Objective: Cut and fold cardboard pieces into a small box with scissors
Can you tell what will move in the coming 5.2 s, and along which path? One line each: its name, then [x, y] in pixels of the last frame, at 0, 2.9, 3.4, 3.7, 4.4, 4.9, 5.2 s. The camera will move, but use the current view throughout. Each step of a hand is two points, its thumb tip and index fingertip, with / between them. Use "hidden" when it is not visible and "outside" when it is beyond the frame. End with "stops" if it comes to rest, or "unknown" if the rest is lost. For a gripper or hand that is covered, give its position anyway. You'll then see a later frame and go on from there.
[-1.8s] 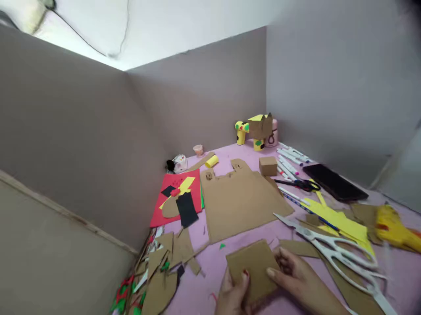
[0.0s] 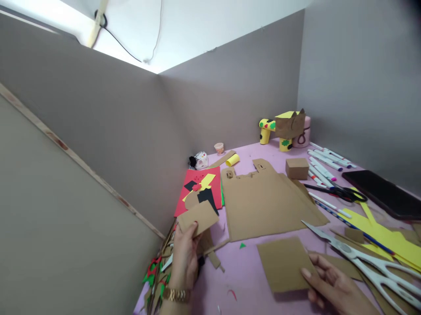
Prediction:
square cardboard piece: [286, 264] hidden hidden hidden [282, 277] [276, 272] [281, 273]
small notched cardboard piece: [198, 219] [200, 205] stops
small rectangular cardboard scrap: [205, 242] [203, 247] [190, 236] [192, 238] [253, 260] [288, 292] [265, 280]
left hand: [198, 222]/[190, 213] [190, 262]/[198, 252] [177, 245]/[174, 237] [182, 250]/[183, 246] [239, 260]/[233, 244] [251, 261]/[242, 249] [254, 264]/[244, 249]

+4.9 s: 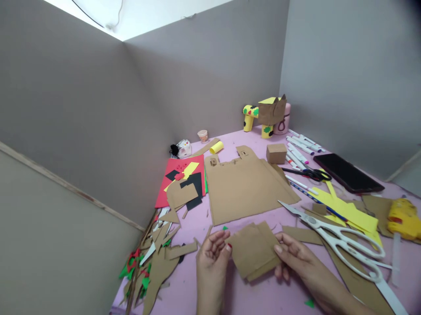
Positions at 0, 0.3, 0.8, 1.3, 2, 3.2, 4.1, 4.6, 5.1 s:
square cardboard piece: [253, 250] [258, 250] [256, 252] [261, 249] [262, 250] [256, 246] [257, 248] [262, 270] [261, 281]
small rectangular cardboard scrap: [263, 266] [244, 260] [215, 250] [190, 242] [158, 235] stops
large cardboard sheet with tabs: [245, 187] [245, 187] [245, 187] [245, 187] [245, 187] [247, 184] [239, 183] [260, 217] [265, 240]
left hand: [230, 244]/[223, 234] [234, 246]/[225, 234] [238, 250]/[242, 242] [177, 242]/[179, 237] [164, 268]/[128, 274] [219, 200]/[213, 202] [202, 188]/[200, 188] [212, 231]/[207, 225] [235, 302]/[216, 240]
right hand: [271, 243]/[269, 247] [270, 247]/[267, 247] [269, 252]/[264, 251] [274, 249]/[270, 247] [274, 251]/[273, 253] [268, 245]/[268, 250] [271, 245]/[265, 249] [278, 264]/[272, 265] [274, 272]/[272, 271]

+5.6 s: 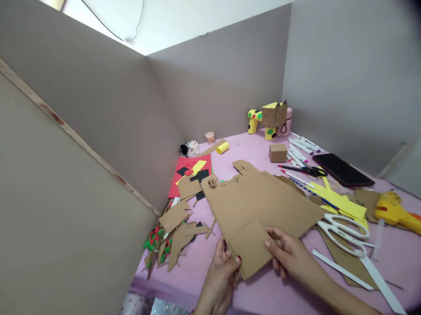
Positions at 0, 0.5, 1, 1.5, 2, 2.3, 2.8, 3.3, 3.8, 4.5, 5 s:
left hand: [244, 256]/[228, 230] [244, 251]/[230, 229] [245, 249]/[229, 231] [244, 246]/[229, 228] [246, 246]/[231, 229] [246, 249]/[230, 231] [237, 233]/[243, 233] [241, 232]/[245, 231] [243, 235]/[245, 233] stops
right hand: [261, 240]/[259, 233] [266, 243]/[259, 232] [268, 243]/[267, 228] [272, 246]/[275, 262] [261, 259]/[261, 269] [261, 259]/[261, 274] [261, 258]/[263, 277] [260, 260]/[264, 280] [261, 263]/[263, 280] [259, 267]/[262, 281] [257, 273]/[261, 279]

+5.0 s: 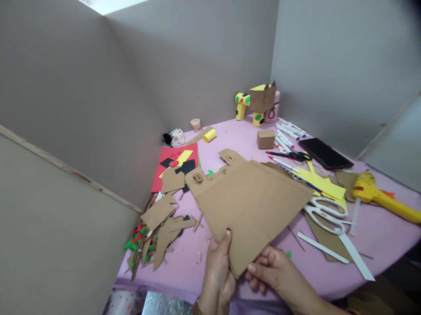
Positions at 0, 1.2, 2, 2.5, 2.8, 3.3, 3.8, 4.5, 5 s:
square cardboard piece: [243, 247] [247, 257] [247, 254] stops
large cardboard sheet with tabs: [245, 204] [247, 209] [250, 211] [250, 210] [249, 210] [250, 211] [248, 209] stops
left hand: [233, 229]/[231, 224] [242, 239]/[246, 235] [223, 243]/[227, 235] [222, 246]/[228, 237] [222, 245]/[230, 242] [228, 240]/[227, 231] [229, 239]/[234, 235] [240, 239]/[244, 239] [242, 240]/[240, 234]
right hand: [246, 266]/[249, 269] [252, 256]/[250, 283] [253, 260]/[252, 286] [253, 260]/[254, 284] [252, 258]/[253, 284] [252, 257]/[253, 282] [250, 255]/[252, 282] [250, 271]/[252, 284] [249, 276]/[249, 282]

